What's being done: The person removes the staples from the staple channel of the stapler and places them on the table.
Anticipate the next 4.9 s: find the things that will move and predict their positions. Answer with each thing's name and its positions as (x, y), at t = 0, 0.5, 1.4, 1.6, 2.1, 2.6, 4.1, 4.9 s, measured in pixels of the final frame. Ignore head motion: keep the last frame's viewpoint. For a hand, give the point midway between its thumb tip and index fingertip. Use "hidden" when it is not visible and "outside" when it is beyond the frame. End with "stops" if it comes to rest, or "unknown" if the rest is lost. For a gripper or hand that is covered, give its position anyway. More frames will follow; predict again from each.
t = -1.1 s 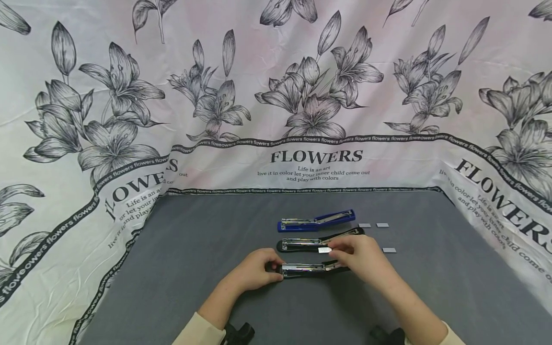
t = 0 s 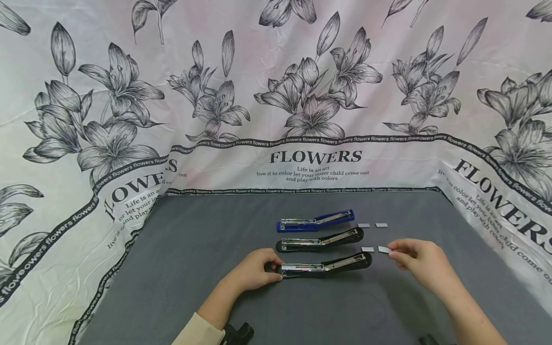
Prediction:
silver staple strip: (385, 250) (388, 264) (379, 275) stops
right hand: (390, 251) (394, 264) (385, 274) (386, 271) (385, 252) (358, 236) (299, 271) (293, 261)

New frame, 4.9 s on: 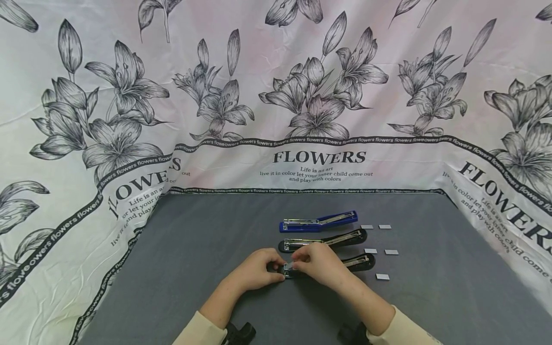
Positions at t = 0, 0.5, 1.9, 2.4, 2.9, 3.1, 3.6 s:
silver staple strip: (291, 267) (290, 266) (340, 247) (372, 250) (396, 260) (402, 264) (402, 273)
right hand: (296, 261) (295, 264) (349, 248) (380, 251) (405, 260) (409, 263) (411, 271)

